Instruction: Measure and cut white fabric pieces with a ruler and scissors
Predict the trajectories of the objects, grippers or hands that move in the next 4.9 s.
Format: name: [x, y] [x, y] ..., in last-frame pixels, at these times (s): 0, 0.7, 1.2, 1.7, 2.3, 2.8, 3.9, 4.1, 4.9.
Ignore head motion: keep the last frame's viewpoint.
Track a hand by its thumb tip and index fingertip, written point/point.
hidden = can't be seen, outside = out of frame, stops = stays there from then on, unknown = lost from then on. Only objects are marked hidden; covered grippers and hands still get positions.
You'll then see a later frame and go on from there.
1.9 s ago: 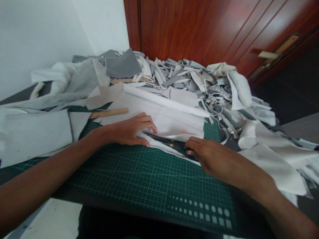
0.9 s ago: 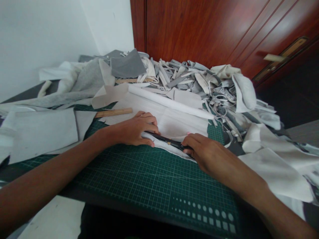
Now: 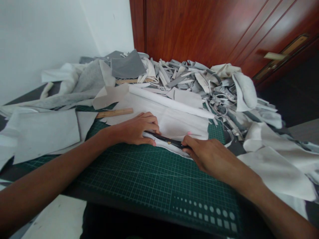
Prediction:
narrow white fabric strip: [171, 148] [171, 148] [171, 148] [171, 148] [179, 150] [176, 148] [176, 150] [176, 148] [178, 153]
left hand: [156, 145]/[158, 138] [155, 145]/[157, 137] [154, 145]/[158, 138] [154, 144]/[158, 137] [169, 155]/[168, 155] [186, 165]/[189, 158] [181, 160]/[185, 158] [180, 158]/[183, 157] [189, 165]/[191, 164]

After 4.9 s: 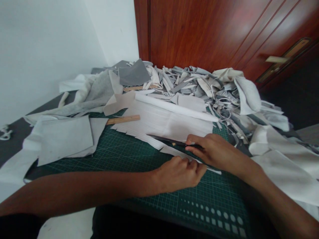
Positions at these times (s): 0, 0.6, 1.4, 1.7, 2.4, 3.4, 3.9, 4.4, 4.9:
black tailor scissors: [176, 143] [172, 143] [170, 143] [170, 142] [170, 143] [169, 142] [172, 142] [170, 145] [169, 148]
narrow white fabric strip: [183, 156] [175, 153] [175, 154] [176, 154] [175, 154] [174, 154] [176, 155] [175, 156] [173, 157]
left hand: [195, 167]/[197, 166] [189, 166]/[189, 165] [137, 140]/[142, 142] [140, 140]/[140, 143] [139, 140]/[140, 142] [141, 140]/[144, 138] [141, 141]/[145, 138] [140, 142]/[141, 143] [138, 142]/[139, 144]
right hand: [187, 149]/[188, 149] [182, 148]/[182, 148] [180, 148]/[181, 150] [181, 148]/[180, 149] [179, 148]/[180, 151] [178, 148]/[178, 150] [190, 141]/[196, 159] unknown

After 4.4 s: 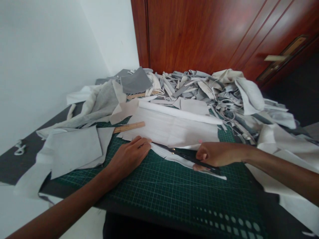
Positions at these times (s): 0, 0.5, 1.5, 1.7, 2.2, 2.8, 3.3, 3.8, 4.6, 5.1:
black tailor scissors: [178, 150] [177, 154] [171, 147] [170, 145] [169, 146] [170, 146] [169, 146] [167, 146] [160, 144] [161, 143]
left hand: [147, 149]/[149, 150] [146, 149]/[147, 151] [142, 151]/[148, 154] [142, 151]/[148, 154] [146, 155]/[153, 153] [146, 156]/[154, 154] [150, 154]/[154, 155] [150, 155]/[154, 157] [152, 156]/[156, 157] [144, 157]/[150, 156]

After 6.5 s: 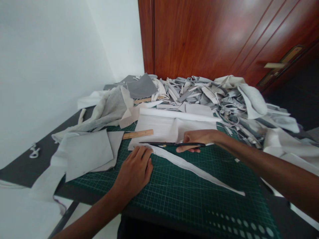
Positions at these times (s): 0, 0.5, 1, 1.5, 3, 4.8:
black tailor scissors: [169, 144] [170, 144] [163, 145] [163, 146] [156, 146] [285, 117]
narrow white fabric strip: [192, 168] [192, 167] [190, 166] [191, 167] [190, 167] [185, 73]
left hand: [149, 159]/[153, 153] [145, 156]/[149, 155] [147, 159]/[152, 156] [147, 159]/[151, 156] [147, 159]/[151, 157] [183, 65]/[179, 72]
right hand: [175, 153]/[194, 153] [175, 152]/[195, 155] [166, 153]/[186, 153] [168, 155]/[185, 153] [159, 156]/[179, 155] [264, 127]/[249, 140]

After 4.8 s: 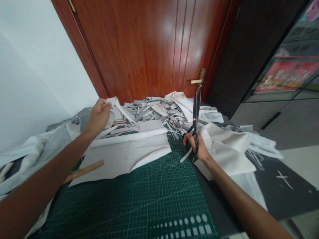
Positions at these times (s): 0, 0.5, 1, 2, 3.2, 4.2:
black tailor scissors: [195, 122] [183, 129] [170, 138] [169, 141] [172, 138] [171, 139]
large white fabric piece: [127, 154] [126, 153] [138, 158] [144, 168] [141, 164] [144, 158]
pink tailor's chalk: hidden hidden hidden [173, 171] hidden [148, 186]
left hand: [112, 102]/[113, 107] [118, 141]/[117, 136] [132, 139]/[134, 139] [183, 233]/[193, 207] [180, 202]/[184, 184] [140, 184]/[146, 186]
right hand: [185, 133]/[185, 145] [176, 141]/[180, 151] [173, 149]/[178, 152] [170, 150]/[177, 153] stops

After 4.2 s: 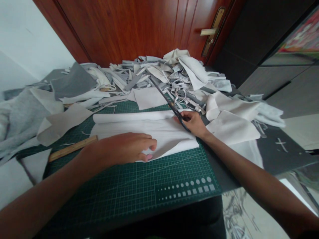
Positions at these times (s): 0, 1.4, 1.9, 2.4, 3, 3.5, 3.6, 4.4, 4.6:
black tailor scissors: [174, 108] [201, 94] [195, 94] [192, 94] [179, 107] [187, 106] [188, 105] [185, 104] [181, 108]
large white fabric piece: [143, 129] [143, 136] [144, 137] [142, 131] [144, 133] [142, 132] [139, 132] [126, 131] [126, 133]
pink tailor's chalk: [149, 156] [103, 136] [103, 136] [103, 136] [103, 136] hidden hidden hidden hidden
left hand: [141, 155]/[148, 156] [185, 183]/[200, 168] [184, 193]/[202, 189] [166, 135]/[172, 132] [144, 116]/[150, 106] [128, 105]/[131, 101] [123, 102]/[126, 101] [132, 107]/[134, 100] [134, 104]/[134, 107]
right hand: [172, 120]/[181, 123] [191, 101]/[186, 113] [185, 104]/[183, 117] [183, 108]/[183, 120] [187, 116]/[189, 106] [196, 113]/[198, 104] [196, 113]/[197, 104] [191, 112]/[193, 105] [189, 115]/[190, 107]

